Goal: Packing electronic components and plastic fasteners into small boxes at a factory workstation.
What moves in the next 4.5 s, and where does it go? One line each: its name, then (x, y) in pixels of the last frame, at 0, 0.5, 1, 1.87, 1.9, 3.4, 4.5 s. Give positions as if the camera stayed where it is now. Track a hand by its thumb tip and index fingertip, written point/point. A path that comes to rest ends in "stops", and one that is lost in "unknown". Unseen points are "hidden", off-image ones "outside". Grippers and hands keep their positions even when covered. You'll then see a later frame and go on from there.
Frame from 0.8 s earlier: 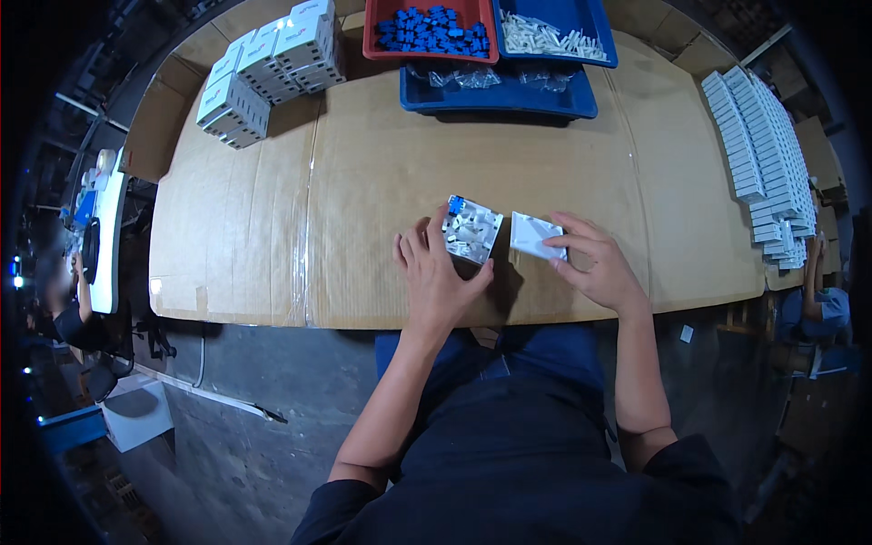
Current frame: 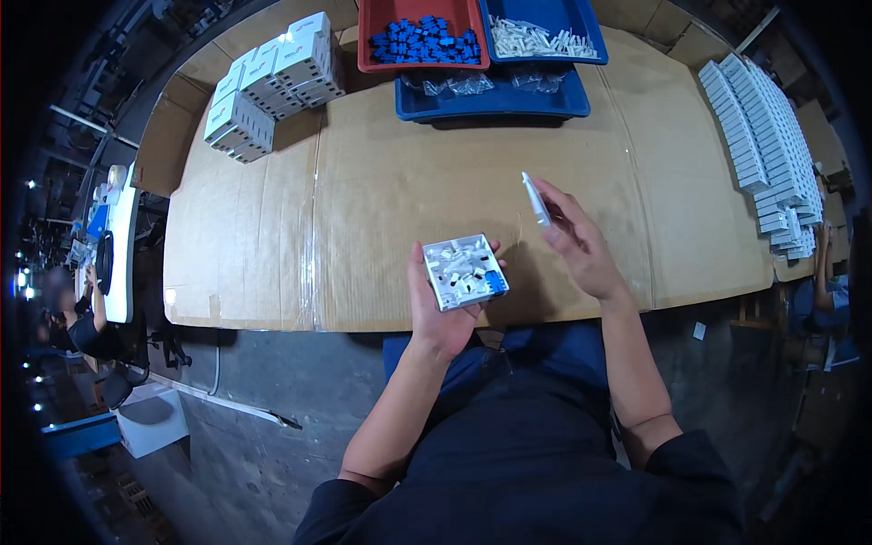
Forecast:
white plastic box base with blue connector and small parts: (465, 271) (488, 269) (497, 268) (496, 281) (497, 281) (471, 281) (496, 269)
white square plastic lid: (537, 200) (520, 216) (498, 228) (490, 259) (490, 259) (489, 272) (496, 284)
left hand: (410, 247)/(476, 236) (438, 239)/(507, 241) (448, 239)/(502, 234) (454, 245)/(503, 242) (455, 245)/(504, 242) (440, 232)/(489, 233) (499, 299)/(465, 238)
right hand: (541, 234)/(535, 189) (546, 190)/(500, 176) (517, 219)/(478, 212) (487, 264)/(466, 249) (486, 264)/(467, 249) (481, 291)/(463, 244) (507, 295)/(520, 250)

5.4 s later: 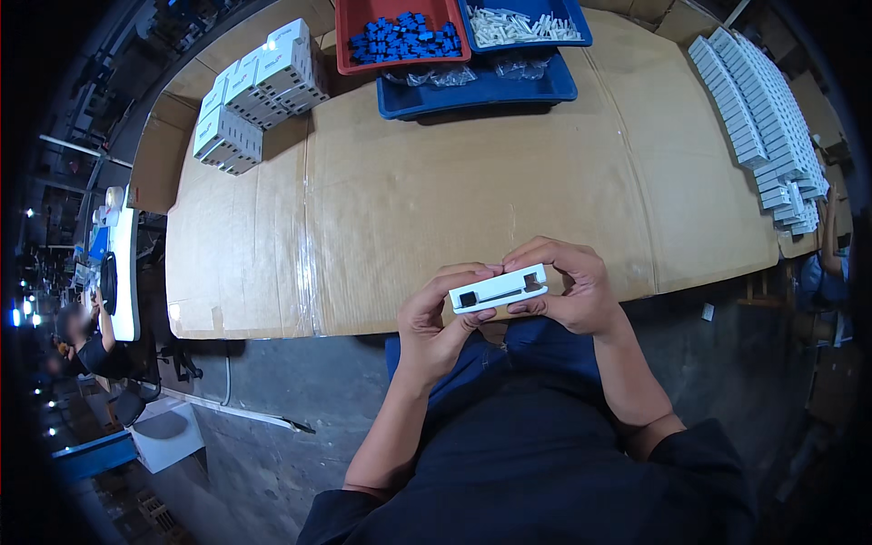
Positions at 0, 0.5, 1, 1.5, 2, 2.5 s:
white plastic box base with blue connector and small parts: (497, 286) (496, 283) (491, 285) (491, 295) (493, 296) (517, 287)
left hand: (495, 311)/(485, 278) (496, 306)/(483, 267) (483, 300)/(477, 273) (491, 320)/(475, 282) (493, 320)/(482, 286) (454, 299)/(490, 257)
right hand: (512, 309)/(510, 272) (511, 300)/(509, 269) (496, 311)/(488, 268) (505, 321)/(507, 279) (510, 319)/(510, 281) (529, 319)/(532, 275)

